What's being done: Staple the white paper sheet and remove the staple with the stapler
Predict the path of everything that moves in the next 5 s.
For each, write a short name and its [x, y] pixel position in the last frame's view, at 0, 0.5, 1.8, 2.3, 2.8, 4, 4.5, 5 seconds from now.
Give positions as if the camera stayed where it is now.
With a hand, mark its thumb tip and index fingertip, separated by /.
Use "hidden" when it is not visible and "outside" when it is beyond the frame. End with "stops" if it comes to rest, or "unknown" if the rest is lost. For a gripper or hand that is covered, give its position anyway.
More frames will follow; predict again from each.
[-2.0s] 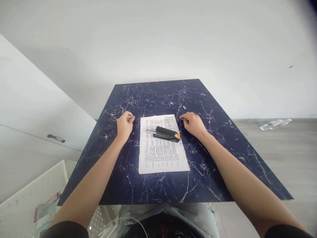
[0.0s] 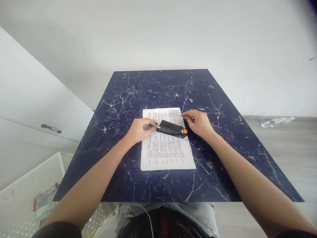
black stapler with orange button: [172, 129] [172, 132] [169, 133] [199, 113] [194, 122] [183, 124] [182, 124] [181, 124]
white printed paper sheets: [166, 139] [168, 144] [167, 145] [162, 141] [161, 144] [165, 149] stops
left hand: [154, 127]/[157, 128] [151, 131]/[156, 130] [149, 117]/[150, 115] [146, 117]/[147, 116] [149, 117]/[148, 116] [154, 120]/[153, 118] stops
right hand: [187, 116]/[181, 116] [174, 135]/[171, 131] [167, 134]/[162, 127] [198, 112]/[197, 105] [189, 124]/[184, 119] [181, 115]/[180, 124] [181, 115]/[179, 124] [180, 117]/[176, 121]

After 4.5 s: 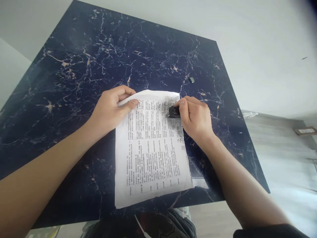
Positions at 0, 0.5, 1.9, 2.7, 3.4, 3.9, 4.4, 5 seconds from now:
black stapler with orange button: [178, 112] [175, 112] [192, 109] [159, 114] [158, 118] [198, 120] [212, 124] [182, 118]
white printed paper sheets: [151, 145] [150, 147] [153, 142] [158, 140] [157, 141] [189, 138] [202, 140] [175, 136]
left hand: [139, 102]/[137, 99] [138, 103]/[138, 100] [150, 126]/[158, 111] [132, 102]/[144, 98] [124, 90]/[139, 96] [112, 84]/[127, 89] [73, 65]/[82, 73] [71, 64]/[78, 73]
right hand: [182, 98]/[174, 111] [179, 101]/[170, 107] [187, 109]/[184, 104] [156, 119]/[152, 107] [158, 117]/[151, 96] [198, 126]/[196, 106] [196, 112]/[193, 88] [167, 102]/[167, 82]

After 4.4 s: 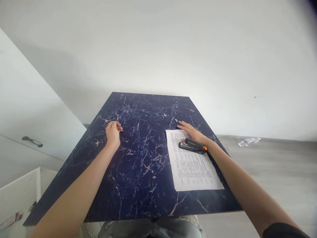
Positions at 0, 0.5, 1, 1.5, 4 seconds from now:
black stapler with orange button: [193, 146] [174, 145] [123, 144] stops
white printed paper sheets: [190, 159] [172, 158] [118, 160] stops
left hand: [116, 122]/[118, 125] [115, 122]/[117, 125] [73, 125]/[73, 127] [77, 125]/[76, 131] [129, 139]/[120, 139]
right hand: [180, 139]/[176, 125] [162, 135]/[162, 123] [114, 135]/[119, 123] [115, 134]/[117, 121] [177, 135]/[166, 129]

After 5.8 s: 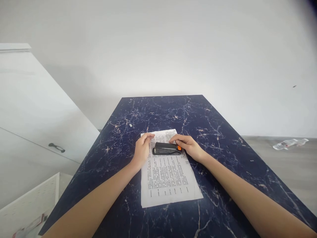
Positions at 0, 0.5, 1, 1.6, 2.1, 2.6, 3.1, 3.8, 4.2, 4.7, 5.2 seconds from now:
black stapler with orange button: [167, 149] [167, 149] [167, 149] [167, 149] [166, 149] [165, 138] [171, 133] [165, 150] [168, 153] [167, 149] [167, 149]
left hand: [149, 138]/[155, 137] [150, 138]/[155, 137] [150, 135]/[155, 137] [149, 135]/[154, 137] [147, 134]/[152, 137] [154, 134]/[157, 133] [153, 134]/[153, 135] [155, 144]/[161, 141] [163, 150]/[164, 150] [131, 129]/[133, 127] [133, 132]/[133, 132]
right hand: [175, 140]/[170, 143] [174, 140]/[168, 143] [175, 140]/[168, 144] [175, 141]/[167, 145] [168, 151]/[164, 145] [173, 146]/[161, 145] [183, 139]/[169, 133] [165, 148]/[164, 136] [171, 152]/[163, 150] [194, 129]/[194, 130] [196, 130]/[194, 127]

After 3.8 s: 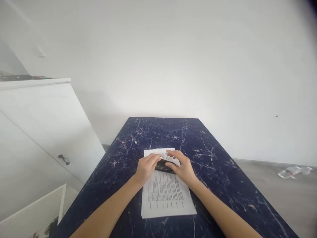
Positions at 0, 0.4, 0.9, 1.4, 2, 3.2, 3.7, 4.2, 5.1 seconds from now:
black stapler with orange button: [165, 166] [168, 169] [167, 166] [167, 166] [167, 166] [167, 166] [167, 166] [168, 167] [189, 152]
left hand: [158, 160]/[163, 157] [164, 165]/[165, 165] [137, 145]/[139, 144] [138, 148]/[138, 149] [143, 147]/[146, 148] [155, 166]/[157, 162] [151, 167]/[156, 163] [152, 165]/[158, 163] [149, 158]/[145, 157]
right hand: [166, 164]/[165, 153] [170, 167]/[164, 164] [191, 149]/[191, 150] [193, 150]/[191, 148] [190, 151]/[185, 149] [169, 170]/[166, 163] [169, 171]/[166, 163] [170, 171]/[167, 164] [190, 153]/[186, 145]

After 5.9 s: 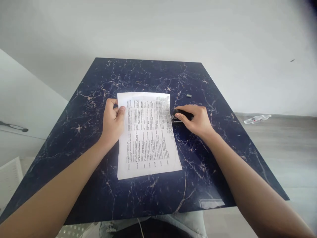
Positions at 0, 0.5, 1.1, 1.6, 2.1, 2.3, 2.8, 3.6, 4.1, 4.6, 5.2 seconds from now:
black stapler with orange button: [183, 116] [177, 118] [172, 117] [168, 121] [177, 116] [181, 112] [166, 121] [154, 129] [166, 131] [196, 132] [171, 130]
white printed paper sheets: [147, 135] [149, 135] [149, 135] [149, 136] [148, 138] [152, 137] [153, 138] [153, 139] [165, 140] [191, 139] [168, 137]
left hand: [125, 108]/[122, 106] [130, 109]/[125, 107] [128, 108]/[126, 107] [128, 109]/[126, 107] [126, 112]/[126, 110] [127, 115]/[124, 104] [141, 121]/[145, 113] [128, 114]/[139, 112] [123, 111]/[133, 111] [118, 111]/[127, 109] [105, 104]/[101, 100]
right hand: [176, 113]/[174, 109] [175, 109]/[172, 117] [172, 110]/[170, 120] [167, 114]/[167, 121] [174, 120]/[171, 112] [180, 115]/[176, 107] [166, 123]/[161, 109] [157, 134]/[154, 127] [172, 137]/[168, 131] [208, 100]/[202, 96] [149, 108]/[154, 95]

